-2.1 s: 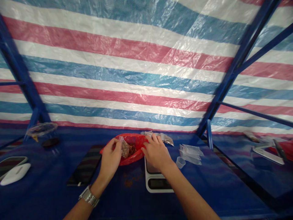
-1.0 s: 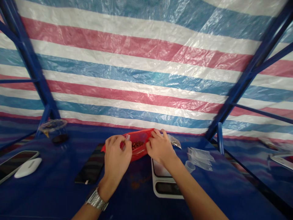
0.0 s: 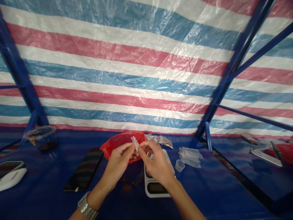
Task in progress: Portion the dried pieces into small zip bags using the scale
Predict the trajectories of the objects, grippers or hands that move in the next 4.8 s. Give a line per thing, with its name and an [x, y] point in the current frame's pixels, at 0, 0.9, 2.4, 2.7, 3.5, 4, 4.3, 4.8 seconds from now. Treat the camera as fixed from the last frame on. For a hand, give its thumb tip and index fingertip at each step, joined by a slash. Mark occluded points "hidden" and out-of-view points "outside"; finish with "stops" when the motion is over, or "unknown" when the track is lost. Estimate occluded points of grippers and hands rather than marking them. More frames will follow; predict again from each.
small clear zip bag: [136, 146] [144, 150] [132, 143] [133, 143] [140, 142] [192, 153] [189, 154] [193, 155]
left hand: [137, 146]/[140, 147] [145, 148]/[145, 154] [133, 150]/[132, 138] [131, 148]/[132, 138] [134, 147]/[134, 134] [126, 144]/[124, 131] [128, 145]/[127, 132] [130, 147]/[130, 137]
right hand: [139, 148]/[138, 149] [145, 148]/[145, 156] [136, 144]/[134, 141] [138, 143]/[134, 140] [149, 143]/[143, 142] [206, 154]/[202, 149] [191, 152]/[186, 149] [170, 142]/[169, 138]

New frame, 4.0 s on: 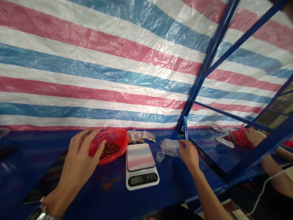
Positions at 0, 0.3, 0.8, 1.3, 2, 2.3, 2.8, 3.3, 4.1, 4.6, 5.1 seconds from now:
small clear zip bag: [149, 136] [149, 136] [149, 135] [134, 150] [124, 152] [124, 152] [111, 141] [113, 139] [113, 139] [113, 140] [154, 130]
left hand: [103, 142]/[101, 127] [106, 142]/[105, 129] [108, 144]/[109, 134] [128, 145]/[128, 150] [124, 146]/[121, 155] [122, 147]/[121, 155] [106, 139]/[109, 140] [112, 148]/[108, 132] [109, 146]/[113, 134] [111, 145]/[114, 133] [113, 142]/[110, 126]
right hand: [183, 144]/[180, 140] [170, 143]/[167, 142] [152, 137]/[152, 133] [137, 154]/[135, 147] [122, 151]/[121, 156] [122, 150]/[124, 158] [125, 138]/[125, 136] [116, 142]/[114, 135] [119, 140]/[117, 137] [119, 141]/[114, 139] [161, 132]/[163, 127]

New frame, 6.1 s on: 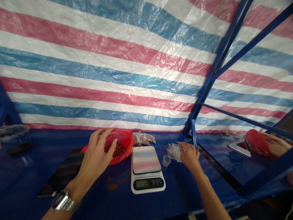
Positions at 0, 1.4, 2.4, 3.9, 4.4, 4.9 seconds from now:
small clear zip bag: [151, 139] [134, 152] [133, 150] [119, 139] stops
left hand: [115, 140]/[113, 128] [137, 147]/[133, 154] [130, 151]/[124, 159] [120, 145]/[117, 134] [119, 144]/[118, 132] [117, 144]/[117, 134]
right hand: [181, 145]/[177, 142] [135, 149]/[133, 153] [135, 146]/[139, 153] [128, 140]/[126, 136] [129, 140]/[126, 140] [129, 141]/[126, 140]

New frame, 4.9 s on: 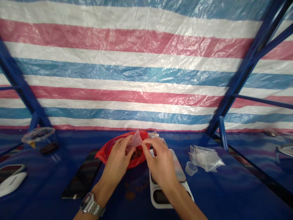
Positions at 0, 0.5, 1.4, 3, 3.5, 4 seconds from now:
red plastic bag of dried pieces: [124, 145] [124, 145] [124, 145] [125, 153] [129, 150] [118, 153]
small clear zip bag: [135, 141] [166, 137] [211, 160] stops
small clear zip bag: hidden hidden [159, 142] hidden [154, 142] [152, 154]
left hand: [133, 147]/[132, 136] [140, 152]/[136, 133] unknown
right hand: [145, 145]/[142, 144] [182, 141]/[180, 140] [211, 154]/[205, 142] [148, 141]/[145, 140] [158, 140]/[158, 141] [157, 158]/[155, 158]

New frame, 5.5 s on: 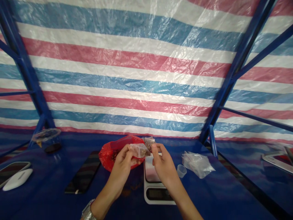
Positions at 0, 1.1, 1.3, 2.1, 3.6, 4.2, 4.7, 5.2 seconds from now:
small clear zip bag: [140, 150] [129, 145] [128, 145] [154, 146] [217, 187] stops
small clear zip bag: hidden hidden hidden hidden [155, 139] [150, 168] [150, 167] [149, 163]
left hand: [136, 145]/[138, 153] [129, 152]/[126, 139] [125, 151]/[126, 140] [145, 157]/[140, 139] [147, 162]/[150, 160] [151, 163]/[147, 170] [152, 164]/[148, 170] [150, 159]/[146, 167]
right hand: [152, 145]/[150, 148] [135, 145]/[132, 141] [135, 145]/[132, 141] [162, 147]/[157, 143] [158, 138]/[158, 143] [145, 170]/[146, 174] [143, 170]/[145, 176] [145, 167]/[146, 170]

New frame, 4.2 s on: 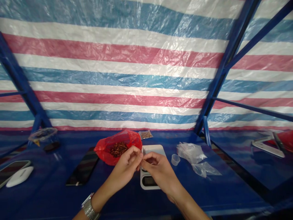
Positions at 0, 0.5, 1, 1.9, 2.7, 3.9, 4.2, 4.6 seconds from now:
small clear zip bag: [142, 158] [142, 156] [142, 153] [139, 152] [135, 153] [130, 143] [131, 139] [127, 139]
left hand: [144, 153]/[141, 160] [144, 154]/[142, 160] [142, 150]/[140, 157] [139, 148]/[139, 154] [136, 148]/[134, 155] [124, 139]/[124, 145] [123, 144]/[122, 133] [127, 146]/[126, 135]
right hand: [137, 160]/[140, 163] [136, 160]/[138, 165] [137, 157]/[139, 160] [136, 151]/[137, 156] [132, 152]/[134, 156] [137, 141]/[139, 139] [135, 138]/[138, 135] [128, 141]/[129, 136]

